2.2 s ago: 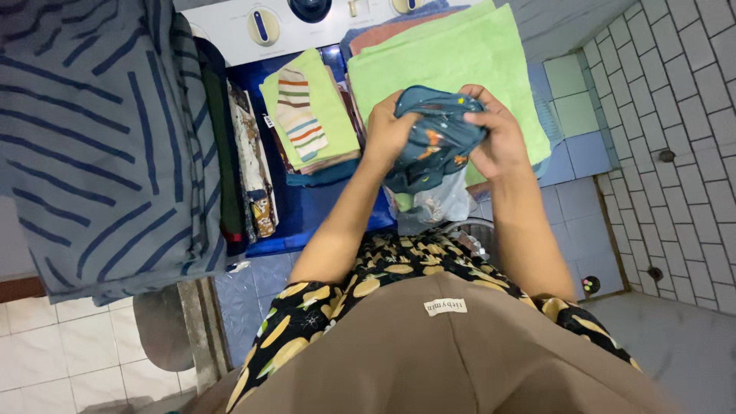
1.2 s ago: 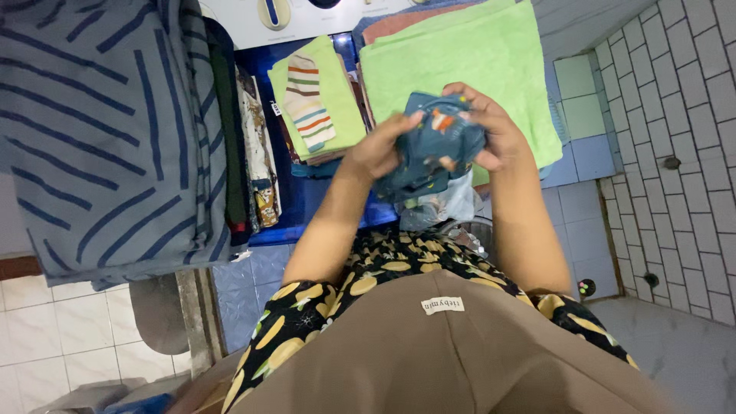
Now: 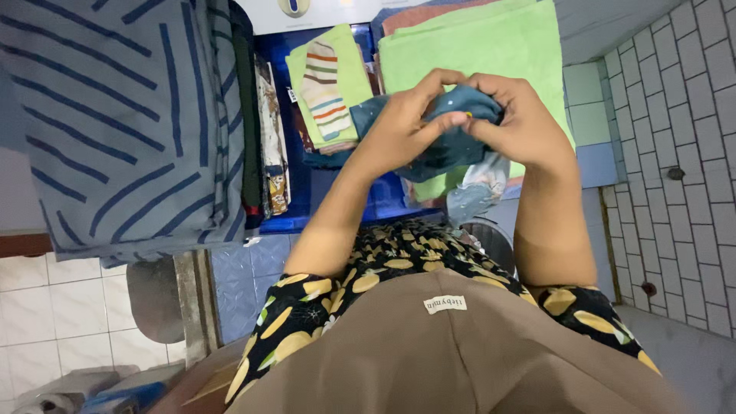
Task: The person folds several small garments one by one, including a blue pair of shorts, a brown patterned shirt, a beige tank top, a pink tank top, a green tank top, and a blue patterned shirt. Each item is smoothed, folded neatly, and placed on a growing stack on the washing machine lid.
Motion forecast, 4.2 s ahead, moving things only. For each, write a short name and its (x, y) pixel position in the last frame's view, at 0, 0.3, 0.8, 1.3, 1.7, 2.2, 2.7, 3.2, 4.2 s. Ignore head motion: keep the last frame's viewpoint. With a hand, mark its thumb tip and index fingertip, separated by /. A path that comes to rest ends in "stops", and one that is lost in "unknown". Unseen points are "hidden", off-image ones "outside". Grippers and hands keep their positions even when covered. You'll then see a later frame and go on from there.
blue patterned baby shirt: (454, 138) (433, 104) (443, 113) (441, 125) (440, 127) (446, 124) (431, 132) (435, 134) (449, 133)
left hand: (461, 120)/(457, 86) (377, 66)/(363, 65) (420, 117)/(415, 70) (429, 100)/(424, 93) (433, 122)/(422, 110) (435, 124)/(420, 112) (412, 113)/(423, 101) (418, 116)/(414, 115) (444, 154)/(461, 124)
right hand: (472, 126)/(465, 116) (548, 68)/(557, 35) (526, 60)/(509, 63) (478, 76)/(483, 62) (468, 91)/(467, 95) (475, 110)/(461, 95) (452, 120)/(449, 110) (452, 126)/(451, 110) (484, 107)/(470, 60)

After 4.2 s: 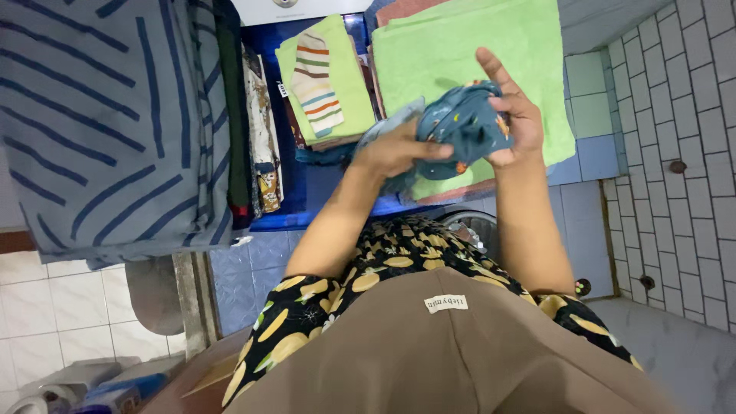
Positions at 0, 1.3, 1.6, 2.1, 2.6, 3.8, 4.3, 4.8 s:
blue patterned baby shirt: (454, 129) (441, 154) (478, 131) (530, 123) (538, 27) (433, 82) (422, 88) (430, 76)
left hand: (449, 151)/(466, 120) (430, 138)/(429, 145) (436, 161)/(416, 134) (397, 69)/(406, 56) unknown
right hand: (493, 103)/(479, 53) (466, 136)/(466, 110) (545, 90)/(551, 77) (695, 54)/(702, 51) (673, 68)/(668, 70) (472, 46)/(452, 19) (387, 39)/(392, 33) (420, 14)/(435, 14)

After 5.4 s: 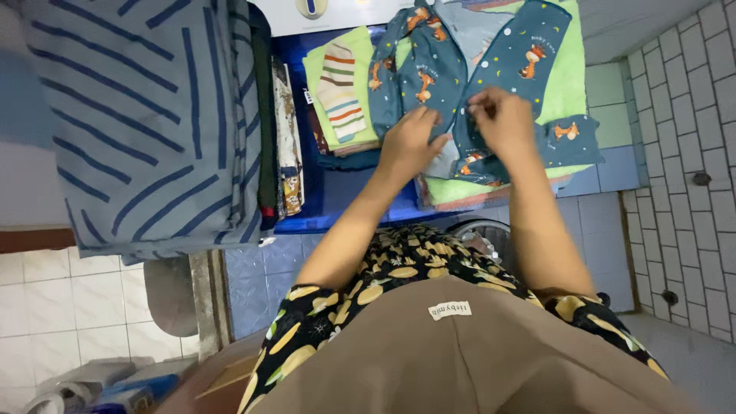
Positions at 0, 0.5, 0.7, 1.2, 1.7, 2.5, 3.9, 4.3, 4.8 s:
blue patterned baby shirt: (460, 86) (442, 95) (436, 94) (446, 91) (457, 91) (420, 116) stops
left hand: (443, 136)/(434, 122) (423, 118)/(419, 120) (420, 119)/(417, 121) (428, 117)/(429, 118) (446, 123)/(441, 125) (409, 84)/(404, 87) (414, 87)/(415, 70) (423, 88)/(409, 62) (423, 90)/(409, 68)
right hand: (475, 108)/(475, 102) (437, 127)/(443, 121) (436, 124)/(437, 122) (444, 117)/(446, 119) (455, 116)/(458, 121) (424, 94)/(430, 93) (434, 90)/(434, 91) (431, 85)/(436, 90) (433, 84)/(438, 88)

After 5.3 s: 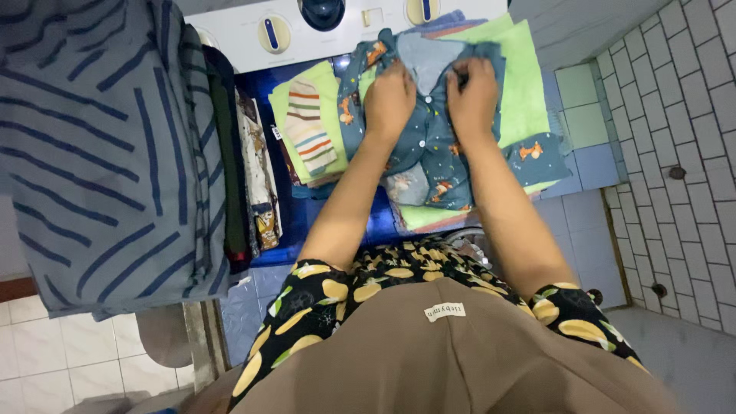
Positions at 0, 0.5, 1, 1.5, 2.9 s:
blue patterned baby shirt: (428, 120) (428, 122) (448, 124) (449, 124) (463, 104)
left hand: (409, 76)/(407, 75) (413, 66)/(408, 73) (451, 67)/(447, 67) (449, 75)/(452, 71) (382, 156)/(398, 116)
right hand: (451, 72)/(458, 65) (441, 82)/(449, 84) (463, 71)/(464, 75) (464, 74)/(466, 80) (504, 176)/(506, 168)

